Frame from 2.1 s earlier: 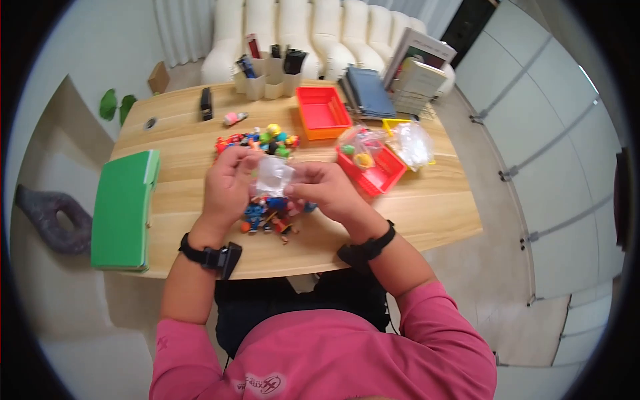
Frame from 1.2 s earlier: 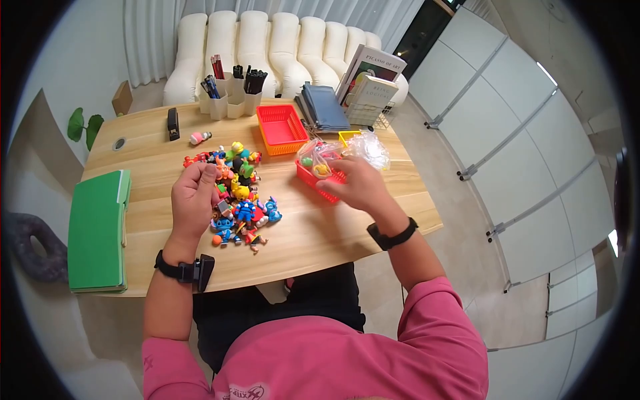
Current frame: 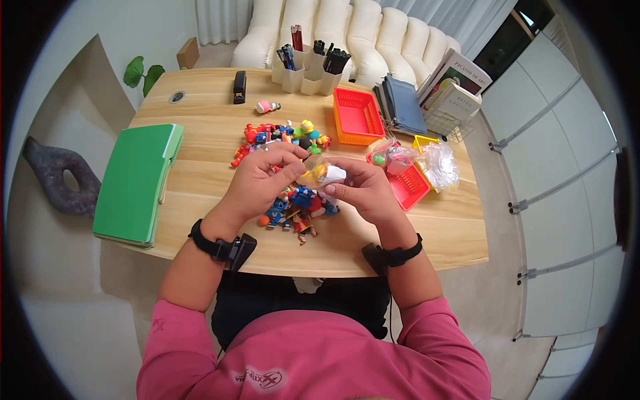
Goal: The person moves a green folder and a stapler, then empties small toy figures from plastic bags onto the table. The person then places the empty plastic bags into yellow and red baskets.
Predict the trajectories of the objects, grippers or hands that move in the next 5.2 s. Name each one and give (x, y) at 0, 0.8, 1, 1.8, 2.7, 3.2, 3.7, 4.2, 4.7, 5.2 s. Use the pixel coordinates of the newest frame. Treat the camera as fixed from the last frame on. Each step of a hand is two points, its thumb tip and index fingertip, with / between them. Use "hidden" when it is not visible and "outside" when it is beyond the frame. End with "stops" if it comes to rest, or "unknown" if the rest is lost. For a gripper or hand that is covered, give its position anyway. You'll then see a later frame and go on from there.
clear plastic bag with white label: (326, 174) (353, 136) (347, 141) (309, 172) (452, 154) hidden hidden hidden hidden hidden
clear plastic bag with white label: hidden hidden hidden (402, 159) (402, 159) (332, 201) (326, 173) (322, 177) (312, 162) (335, 144)
toy figure with yellow hat: (316, 174) (280, 138) (278, 136) (272, 132) stops
blue and pink toy figure: hidden hidden hidden hidden hidden (333, 214) (339, 176) (337, 177) (304, 162) (288, 129)
left hand: (303, 170)/(304, 169) (269, 144)/(269, 142) (271, 148)/(266, 145) (295, 156)/(298, 160) (290, 152)/(296, 153) (317, 195)/(320, 178) (305, 177)/(290, 177) (300, 175)/(308, 167) (291, 157)/(293, 152) (269, 137)/(269, 133)
right hand: (330, 186)/(324, 160) (361, 158)/(363, 146) (357, 158)/(356, 149) (338, 164)/(326, 160) (421, 165)/(425, 158) (335, 186)/(343, 179) (325, 186)/(322, 167) (328, 188)/(322, 167) (336, 173)/(331, 164) (359, 158)/(361, 156)

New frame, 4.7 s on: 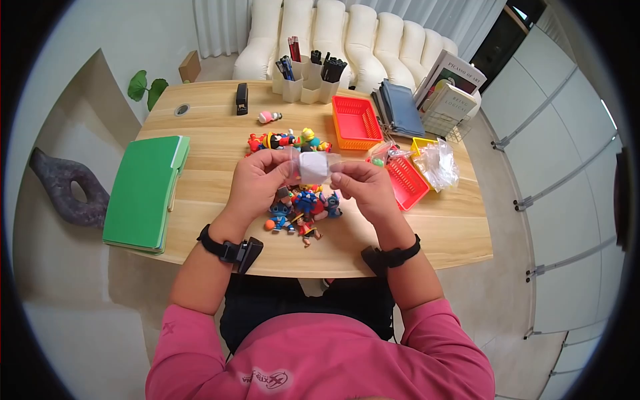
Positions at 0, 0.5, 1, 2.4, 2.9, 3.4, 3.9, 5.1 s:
clear plastic bag with white label: (313, 167) (334, 149) (326, 159) (411, 123) (432, 165) hidden hidden hidden
clear plastic bag with white label: hidden hidden hidden (398, 154) (398, 154) (398, 154) (383, 164) (308, 183)
blue and pink toy figure: (305, 168) (289, 137) (275, 129) (310, 158) stops
black and white mouse toy figure: hidden hidden hidden (395, 156) (395, 156) (395, 156) hidden (301, 182)
left hand: (292, 163)/(295, 158) (271, 145)/(271, 141) (262, 142)/(267, 140) (288, 153)/(291, 153) (292, 159)/(296, 167) (291, 156)/(293, 167) (297, 170)/(298, 169) (298, 173)/(294, 175)
right hand: (335, 176)/(330, 168) (357, 161)/(359, 160) (348, 178)/(355, 179) (431, 145)/(429, 137) (433, 175)/(430, 176) (430, 160)/(430, 153) (389, 171)/(393, 168) (322, 203)/(320, 187)

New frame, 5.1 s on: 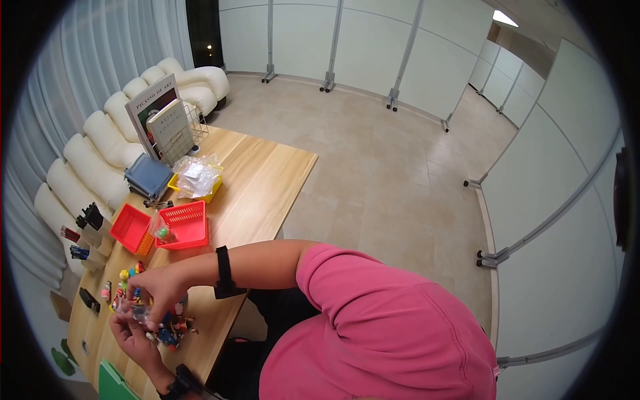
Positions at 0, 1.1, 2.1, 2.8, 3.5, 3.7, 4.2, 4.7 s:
clear plastic bag with white label: (137, 312) (149, 308) (138, 196) (173, 185) hidden hidden hidden hidden
clear plastic bag with white label: (160, 229) (160, 229) (160, 229) (160, 229) (164, 307) (149, 301) (153, 291) (147, 285)
black and white mouse toy figure: (140, 313) (152, 310) (137, 298) stops
green turtle toy figure: (163, 234) (163, 234) (163, 234) (163, 234) (164, 310) (151, 303) (156, 293) (146, 280)
left hand: (130, 314)/(132, 316) (153, 313)/(147, 304) (129, 307)/(127, 302) (125, 310)/(126, 307) (157, 321)/(149, 306) (141, 315)/(131, 302) (136, 312)/(128, 307) (133, 315)/(132, 311)
right hand: (146, 316)/(140, 307) (161, 299)/(153, 296) (149, 198)/(146, 195) (175, 173)/(169, 166) (150, 310)/(144, 303) (141, 315)/(121, 298) (147, 306)/(136, 299) (143, 294)/(134, 282)

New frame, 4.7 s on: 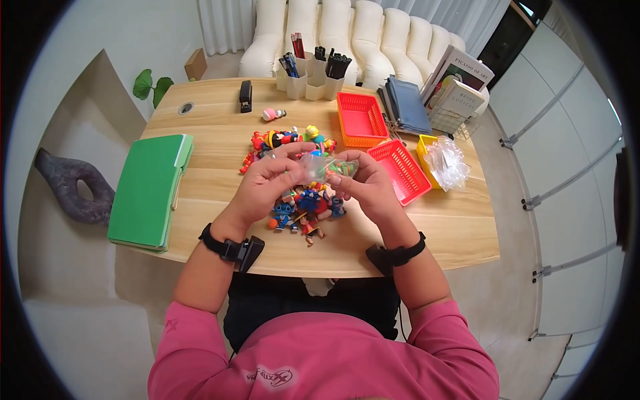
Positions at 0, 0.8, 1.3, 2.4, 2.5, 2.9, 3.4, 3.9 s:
clear plastic bag with white label: (326, 167) (316, 175) (360, 132) (305, 183) (306, 181) (303, 187) (492, 129) (445, 156)
green turtle toy figure: (338, 168) (318, 170) (301, 153) stops
left hand: (304, 179)/(308, 176) (292, 177)/(294, 173) (282, 160)/(281, 156) (285, 153)/(290, 160) (283, 152)/(288, 160) (284, 154)/(289, 164) (273, 145)/(281, 155) (273, 144)/(278, 160)
right hand: (334, 179)/(335, 159) (334, 185)/(327, 165) (383, 144)/(377, 141) (336, 172)/(323, 176) (330, 177)/(320, 171) (326, 198)/(311, 177) (499, 144)/(506, 131) (445, 163)/(453, 138)

